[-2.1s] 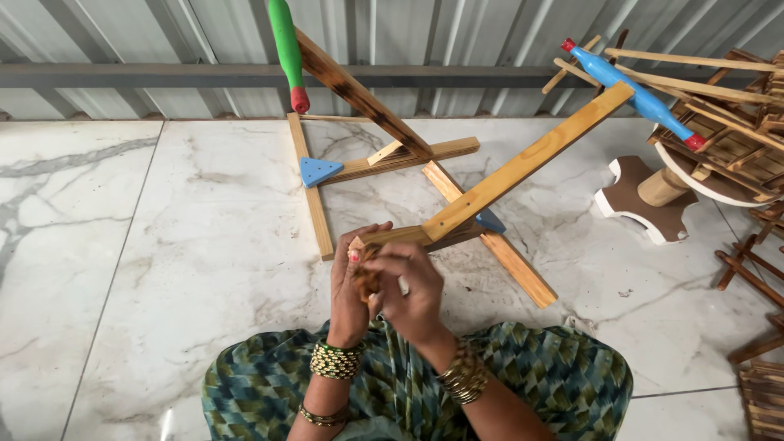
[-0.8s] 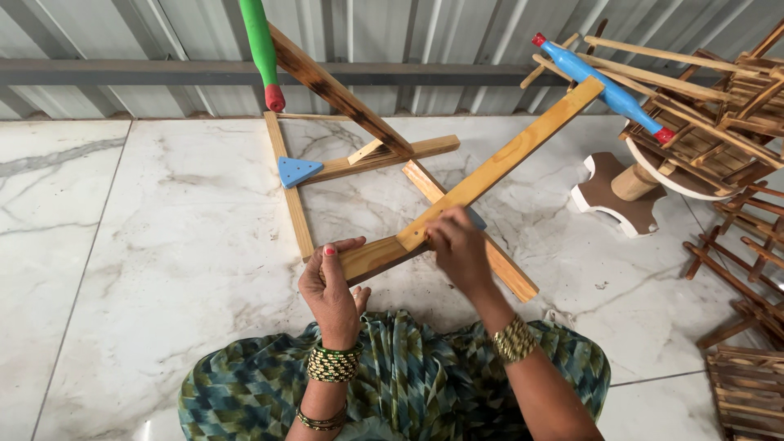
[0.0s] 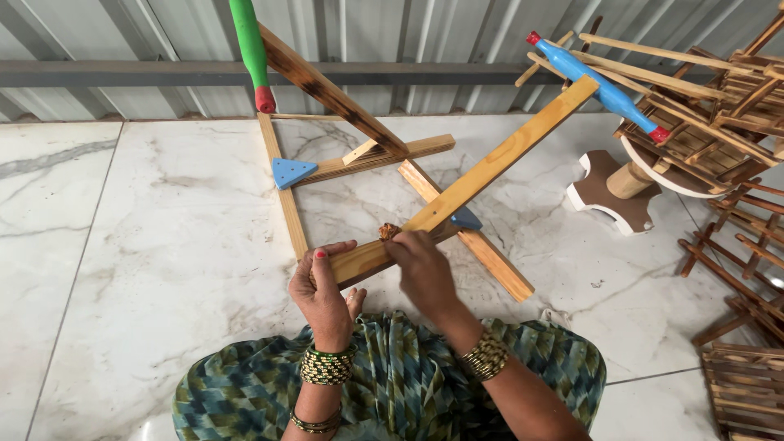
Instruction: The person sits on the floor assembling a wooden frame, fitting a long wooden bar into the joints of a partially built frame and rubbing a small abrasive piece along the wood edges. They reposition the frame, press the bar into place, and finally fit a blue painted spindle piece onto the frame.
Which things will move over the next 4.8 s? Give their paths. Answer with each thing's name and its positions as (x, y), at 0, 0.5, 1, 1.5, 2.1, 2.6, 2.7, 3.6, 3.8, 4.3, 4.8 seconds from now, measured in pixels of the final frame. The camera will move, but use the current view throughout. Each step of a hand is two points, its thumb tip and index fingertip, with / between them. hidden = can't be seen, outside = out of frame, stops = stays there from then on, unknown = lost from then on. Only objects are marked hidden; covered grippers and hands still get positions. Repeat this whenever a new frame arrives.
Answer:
small orange-brown rubbing rag: (388, 232) (486, 158) (440, 240) (440, 243) (446, 239) (448, 241) (446, 240) (340, 285) (312, 312) (485, 178) (436, 247)
left hand: (318, 250)/(346, 253) (337, 250)/(351, 250) (341, 261)/(355, 268) (338, 261)/(350, 270) (336, 264)/(353, 273) (331, 257)/(353, 269) (325, 256)/(349, 267) (287, 265)/(347, 225) (286, 257)/(350, 240) (287, 271)/(331, 278) (297, 272)/(328, 280)
right hand: (405, 260)/(391, 245) (494, 174)/(487, 167) (444, 232)/(457, 222) (443, 243)/(445, 244) (451, 227)/(453, 224) (445, 240)/(449, 242) (445, 238)/(446, 243) (365, 288)/(355, 270) (334, 305)/(311, 294) (495, 176)/(491, 172) (441, 249)/(444, 241)

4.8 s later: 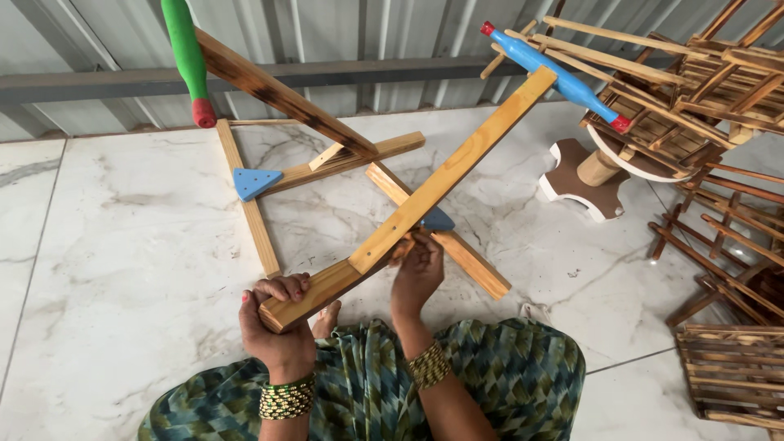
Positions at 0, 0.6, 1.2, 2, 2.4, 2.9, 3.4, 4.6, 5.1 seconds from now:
wooden walker frame with blue handle: (421, 201) (412, 200) (418, 200) (413, 201) (412, 205) (405, 202) (406, 200) (409, 203) (414, 203)
small orange-brown rubbing rag: (403, 249) (406, 243) (413, 235) (408, 248) (426, 223) (448, 191) (421, 218) (404, 239) (404, 244)
left hand: (245, 293)/(280, 299) (217, 287)/(255, 291) (229, 290)/(265, 294) (221, 294)/(254, 297) (223, 297)/(255, 304) (211, 289)/(240, 296) (212, 291)/(241, 297) (215, 298)/(247, 302) (226, 297)/(257, 300)
right hand: (408, 250)/(411, 242) (414, 237)/(412, 233) (423, 228)/(419, 222) (408, 252)/(409, 244) (385, 252)/(381, 243) (463, 177)/(465, 177) (416, 218)/(414, 212) (412, 244)/(405, 235) (407, 243)/(406, 242)

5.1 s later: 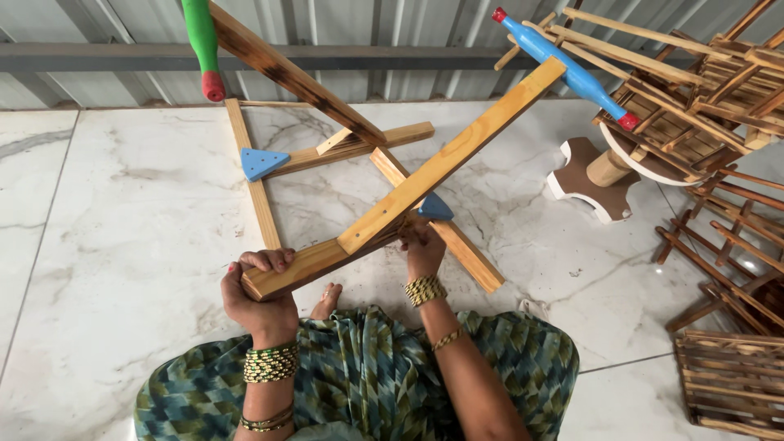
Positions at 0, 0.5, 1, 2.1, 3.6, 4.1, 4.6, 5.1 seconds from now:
small orange-brown rubbing rag: (408, 229) (297, 273) (377, 264) (276, 302) (338, 238) (362, 241) (376, 240) (440, 163)
left hand: (231, 265)/(261, 270) (245, 266)/(278, 257) (251, 262)/(282, 265) (243, 259)/(287, 240) (244, 257)/(294, 242) (242, 283)/(289, 263) (247, 276)/(283, 288) (246, 271)/(291, 256)
right hand: (410, 229)/(410, 227) (304, 293)/(301, 288) (385, 250)/(383, 247) (275, 280)/(265, 277) (351, 242)/(337, 236) (367, 233)/(358, 221) (378, 242)/(379, 220) (441, 170)/(435, 162)

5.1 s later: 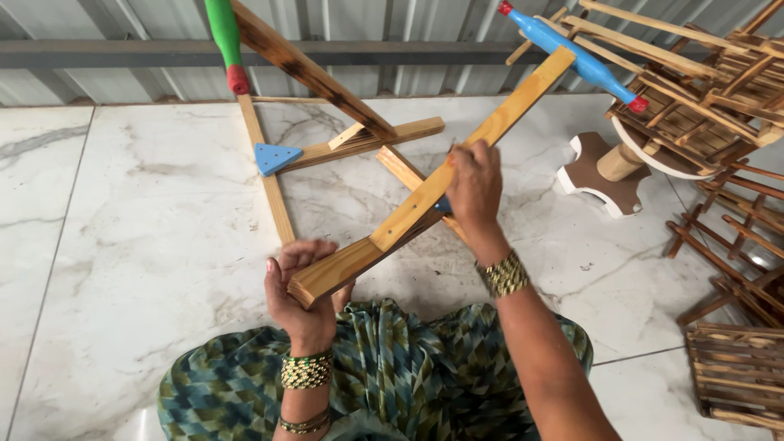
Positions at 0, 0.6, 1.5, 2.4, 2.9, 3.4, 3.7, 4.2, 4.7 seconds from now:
small orange-brown rubbing rag: (454, 156) (306, 274) (470, 163) (433, 220) (432, 222) (436, 222) (438, 222) (442, 222) (413, 238)
left hand: (265, 262)/(308, 247) (244, 269)/(273, 216) (267, 268)/(315, 275) (273, 256)/(314, 273) (260, 257)/(301, 273) (258, 258)/(293, 274) (257, 255)/(291, 272) (265, 255)/(300, 271) (265, 253)/(299, 269)
right hand: (455, 163)/(450, 155) (305, 261)/(298, 259) (480, 170)/(476, 161) (431, 223)/(430, 222) (434, 215)/(428, 221) (432, 203)/(426, 201) (419, 205)/(420, 199) (439, 223)/(440, 218) (409, 242)/(411, 236)

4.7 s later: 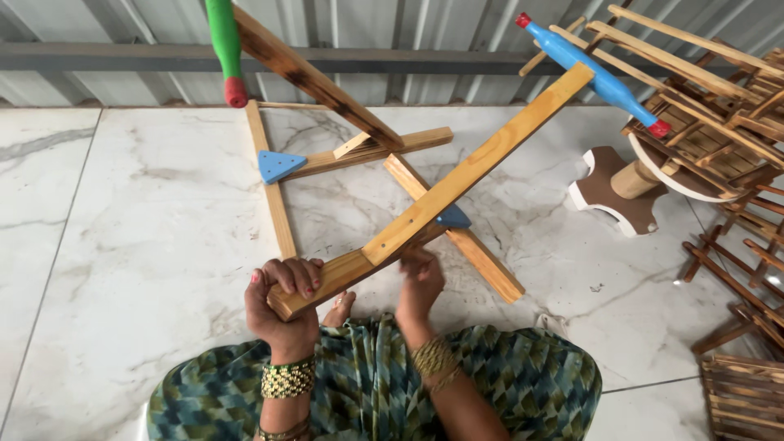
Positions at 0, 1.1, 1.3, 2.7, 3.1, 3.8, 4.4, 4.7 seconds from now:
wooden walker frame with blue handle: (445, 192) (447, 196) (443, 195) (404, 202) (392, 205) (380, 204) (373, 211) (370, 209)
small orange-brown rubbing rag: (414, 255) (256, 306) (281, 318) (497, 126) (387, 212) (543, 161) (556, 160) (473, 243)
left hand: (252, 274)/(288, 291) (241, 281)/(318, 252) (224, 286)/(301, 254) (197, 280)/(218, 284) (199, 278)/(216, 281) (197, 275)/(217, 276) (261, 253)/(229, 248) (331, 260)/(308, 239)
right hand: (409, 259)/(411, 252) (271, 329)/(264, 315) (300, 329)/(287, 320) (501, 150)/(496, 149) (397, 222)/(398, 227) (544, 152)/(564, 139) (556, 184)/(556, 164) (475, 242)/(476, 241)

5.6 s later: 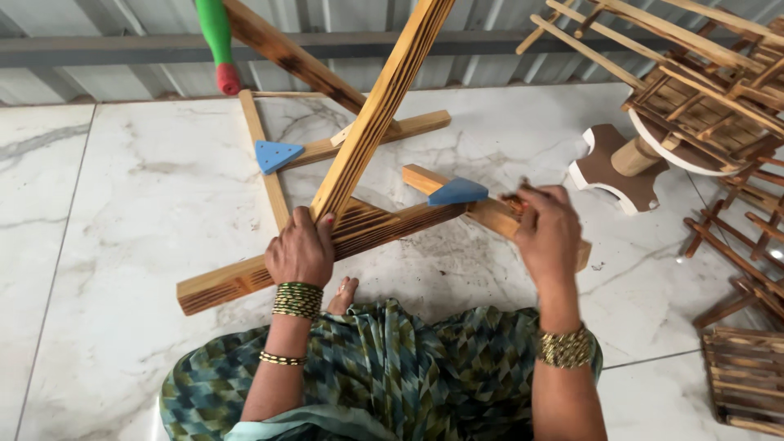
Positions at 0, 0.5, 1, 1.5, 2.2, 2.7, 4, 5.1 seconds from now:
wooden walker frame with blue handle: (352, 159) (335, 156) (322, 156) (318, 157) (336, 159) (340, 158) (333, 160) (346, 161)
small orange-brown rubbing rag: (516, 203) (449, 205) (387, 206) (416, 177) (389, 197) (406, 201) (441, 175) hidden
left hand: (326, 216)/(308, 223) (319, 222)/(307, 235) (313, 218)/(304, 238) (311, 209)/(303, 232) (325, 217)/(313, 235) (326, 217)/(313, 234) (323, 222)/(311, 240) (331, 224)/(316, 240)
right hand: (523, 210)/(514, 194) (348, 249)/(346, 242) (394, 221)/(382, 205) (424, 192)/(418, 179) (387, 211)/(381, 204) (410, 200)/(406, 196) (448, 191)/(444, 185) (399, 208)/(389, 208)

